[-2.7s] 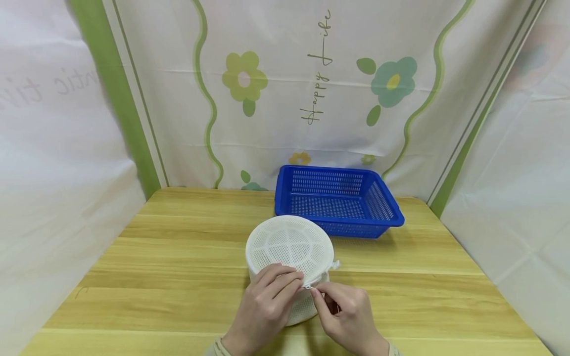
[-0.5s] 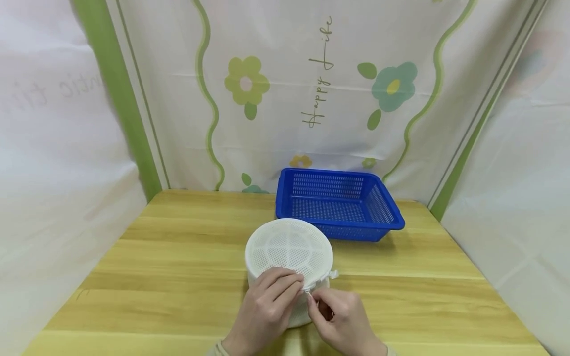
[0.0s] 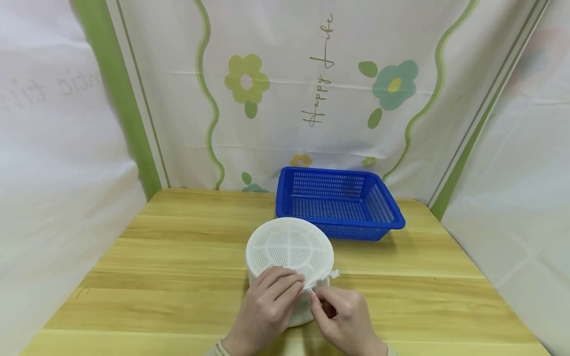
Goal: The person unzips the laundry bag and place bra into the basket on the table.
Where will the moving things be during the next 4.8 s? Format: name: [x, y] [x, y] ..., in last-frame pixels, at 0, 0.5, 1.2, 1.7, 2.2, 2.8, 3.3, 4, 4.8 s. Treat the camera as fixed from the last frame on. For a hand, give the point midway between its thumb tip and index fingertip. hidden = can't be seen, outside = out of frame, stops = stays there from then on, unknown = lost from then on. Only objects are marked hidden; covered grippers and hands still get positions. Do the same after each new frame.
left hand: [304, 289] [303, 289] [305, 283] [275, 265] [259, 261] [259, 259] [254, 252] stops
right hand: [316, 305] [321, 304] [324, 300] [322, 279] [304, 265] [281, 268] [279, 266] [281, 263] [271, 271]

